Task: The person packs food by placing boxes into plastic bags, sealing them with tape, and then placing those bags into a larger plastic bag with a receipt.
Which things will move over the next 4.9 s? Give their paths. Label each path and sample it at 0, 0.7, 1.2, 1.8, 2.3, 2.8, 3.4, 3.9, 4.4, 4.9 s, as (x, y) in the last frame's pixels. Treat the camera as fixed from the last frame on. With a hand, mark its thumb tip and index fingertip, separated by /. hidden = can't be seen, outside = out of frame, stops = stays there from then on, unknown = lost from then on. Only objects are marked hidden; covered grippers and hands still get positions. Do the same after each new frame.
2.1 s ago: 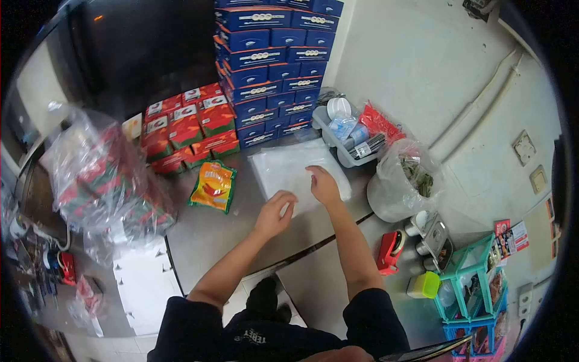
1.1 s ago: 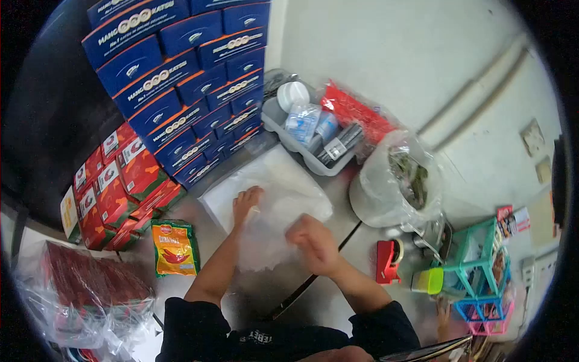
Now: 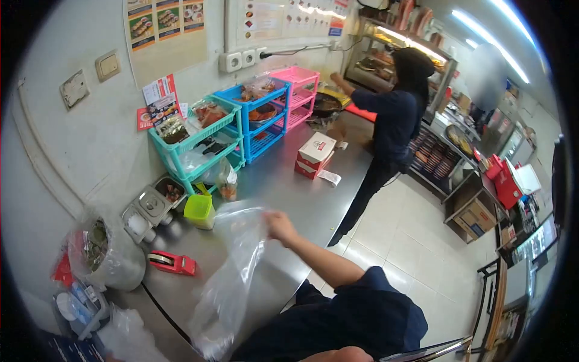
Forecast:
clear plastic bag: (231, 276) (304, 239) (319, 210) (298, 204) (305, 213) (307, 211) (307, 219) (290, 202) (263, 253) (220, 280)
left hand: (103, 345)/(93, 338) (310, 263)/(298, 257) (313, 233)/(308, 231) (300, 211)/(295, 209) (307, 222)/(306, 224) (302, 219)/(301, 219) (294, 221)/(289, 221) (293, 219)/(277, 205) (231, 290)/(224, 286) (228, 318)/(210, 308)
right hand: (263, 214)/(261, 217) (320, 206)/(314, 214) (319, 228)/(303, 212) (328, 189)/(326, 192) (317, 189)/(315, 192) (316, 198)/(315, 195) (323, 196)/(321, 199) (309, 182)/(309, 186) (277, 206)/(269, 204) (187, 154)/(186, 146)

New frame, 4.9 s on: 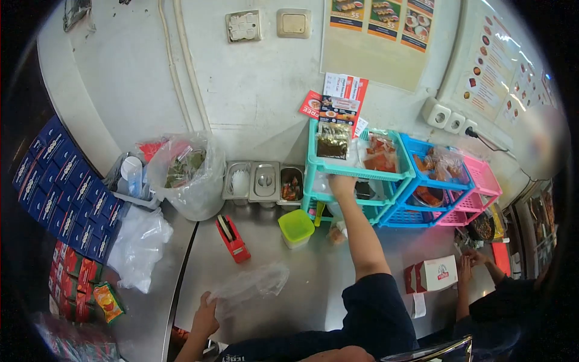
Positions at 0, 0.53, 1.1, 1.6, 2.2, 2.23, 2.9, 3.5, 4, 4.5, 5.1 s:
clear plastic bag: (249, 288) (262, 291) (271, 311) (261, 320) (262, 316) (260, 314) (291, 324) (332, 312) (330, 318) (328, 317) (301, 326)
small thin clear plastic sheet: (327, 184) (325, 218) (247, 306) (192, 299) (182, 297) (183, 289) (292, 319) hidden hidden hidden hidden
red and white chicken box: (436, 273) (436, 273) (436, 273) (436, 273) (436, 273) (436, 273) (436, 273) (436, 273) (422, 275) (295, 318) (319, 319)
left hand: (216, 314)/(214, 297) (231, 311)/(227, 290) (247, 319)/(243, 303) (239, 320)/(238, 309) (233, 334)/(230, 315) (230, 334)/(227, 314) (266, 339)/(266, 299) (306, 327)/(299, 294) (302, 331)/(292, 302) (285, 333)/(277, 300) (268, 331)/(282, 311)
right hand: (331, 173)/(336, 165) (352, 228)/(352, 230) (264, 297)/(261, 290) (266, 317)/(255, 312) (195, 291)/(191, 289) (194, 285)/(191, 283) (294, 321)/(294, 316) (429, 299)/(421, 270) (427, 288)/(425, 255) (312, 331)/(307, 307) (325, 332)/(312, 317)

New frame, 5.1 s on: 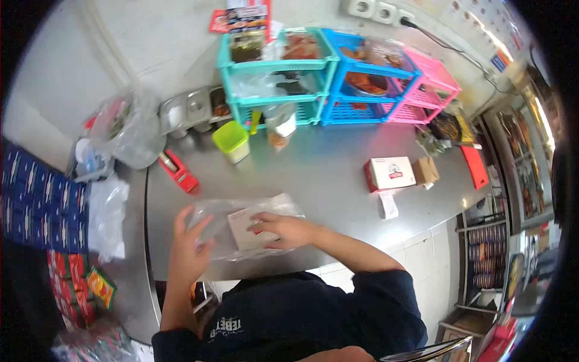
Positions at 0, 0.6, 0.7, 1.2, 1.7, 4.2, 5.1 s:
clear plastic bag: (237, 231) (257, 227) (258, 226) (276, 212) (232, 229) (160, 224) (167, 244)
red and white chicken box: (262, 223) (285, 208) (285, 208) (285, 208) hidden hidden hidden
red and white chicken box: (390, 174) (355, 168) (349, 162) (241, 220) (253, 220) (185, 225) (156, 233)
left hand: (206, 242)/(211, 214) (227, 245)/(221, 214) (227, 243)/(222, 211) (225, 242)/(205, 196) (192, 235)/(195, 209) (157, 208)/(145, 184) (164, 240)/(161, 232)
right hand: (278, 239)/(254, 221) (360, 180)/(346, 153) (352, 175)/(343, 144) (254, 245)/(254, 206) (289, 210)/(277, 190) (196, 236)/(195, 203) (179, 92)/(181, 91)

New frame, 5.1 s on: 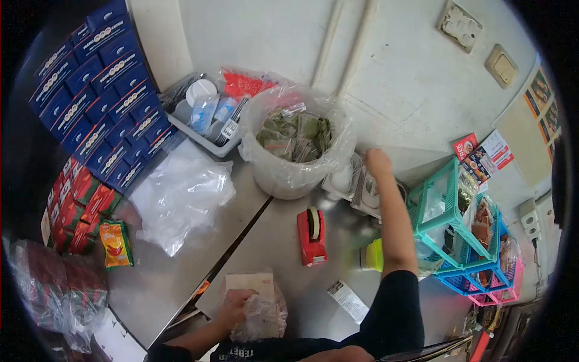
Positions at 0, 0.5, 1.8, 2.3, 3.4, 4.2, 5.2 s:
clear plastic bag: (258, 312) (235, 342) (214, 328) (215, 344) hidden hidden hidden
red and white chicken box: (250, 291) (239, 301) (240, 303) (235, 308) hidden hidden hidden
long paper receipt: (348, 301) (348, 301) (348, 301) (348, 301) outside outside hidden
left hand: (256, 305)/(256, 294) (243, 322)/(246, 309) (248, 311)/(247, 296) (251, 317)/(254, 305) unknown
right hand: (368, 156)/(369, 155) (275, 293)/(272, 290) (259, 315)/(259, 309) (264, 310)/(265, 304) outside outside (445, 342)/(465, 334)

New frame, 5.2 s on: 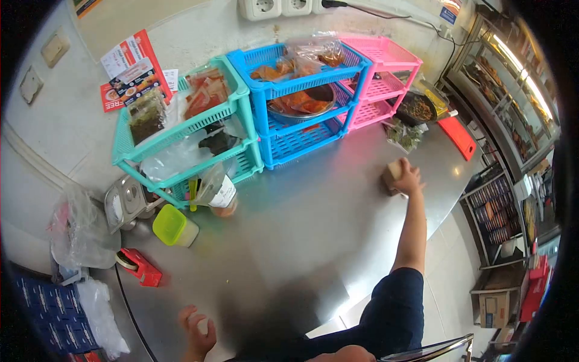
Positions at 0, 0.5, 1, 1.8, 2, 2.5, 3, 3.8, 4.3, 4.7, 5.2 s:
small brown paper box: (394, 176) (249, 247) (239, 243) stops
short paper receipt: hidden (334, 221) (306, 236) (169, 308) (167, 309) (161, 301) (154, 291) stops
clear plastic bag: hidden hidden hidden hidden hidden hidden (81, 324) (87, 310) (82, 315) (75, 313) (71, 319)
left hand: (209, 320)/(201, 316) (257, 269)/(251, 245) (248, 277)/(242, 260) (167, 307)/(165, 303) (171, 316)/(163, 306) (165, 308)/(155, 297) (89, 330)/(86, 327) (100, 310)/(95, 306) (92, 316)/(80, 310) (97, 309)/(88, 307) (82, 323)/(72, 319)
right hand: (388, 189)/(403, 157) (294, 246)/(308, 229) (316, 227)/(315, 220) (191, 316)/(186, 307) (163, 290)/(158, 269) (140, 284)/(140, 266) (87, 318)/(81, 317) (85, 320)/(82, 318) (83, 317)/(79, 314) (63, 320)/(60, 320) (77, 315)/(77, 313)

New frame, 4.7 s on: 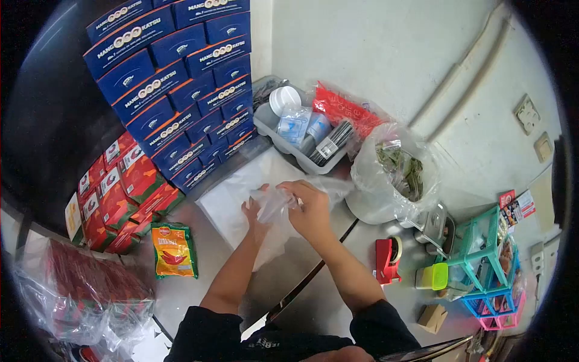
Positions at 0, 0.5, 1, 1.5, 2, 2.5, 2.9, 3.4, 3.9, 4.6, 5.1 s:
clear plastic bag: (294, 199) (284, 198) (282, 209) (316, 224) (259, 216) (349, 243) (433, 296) (409, 342) outside outside outside
left hand: (279, 204)/(267, 185) (277, 211)/(272, 191) (264, 204)/(263, 194) (286, 231)/(282, 214) (271, 219)/(271, 209) (256, 186)/(261, 184) (245, 201)/(251, 189) (397, 343)/(393, 340) outside outside outside/(429, 357)
right hand: (290, 194)/(282, 184) (291, 202)/(291, 199) (283, 205)/(293, 208) (264, 203)/(269, 215) (302, 217)/(315, 235) (428, 264)/(425, 276) (497, 310)/(495, 308) (404, 329)/(406, 329) outside (454, 342)/(453, 341) (454, 360)/(457, 356)

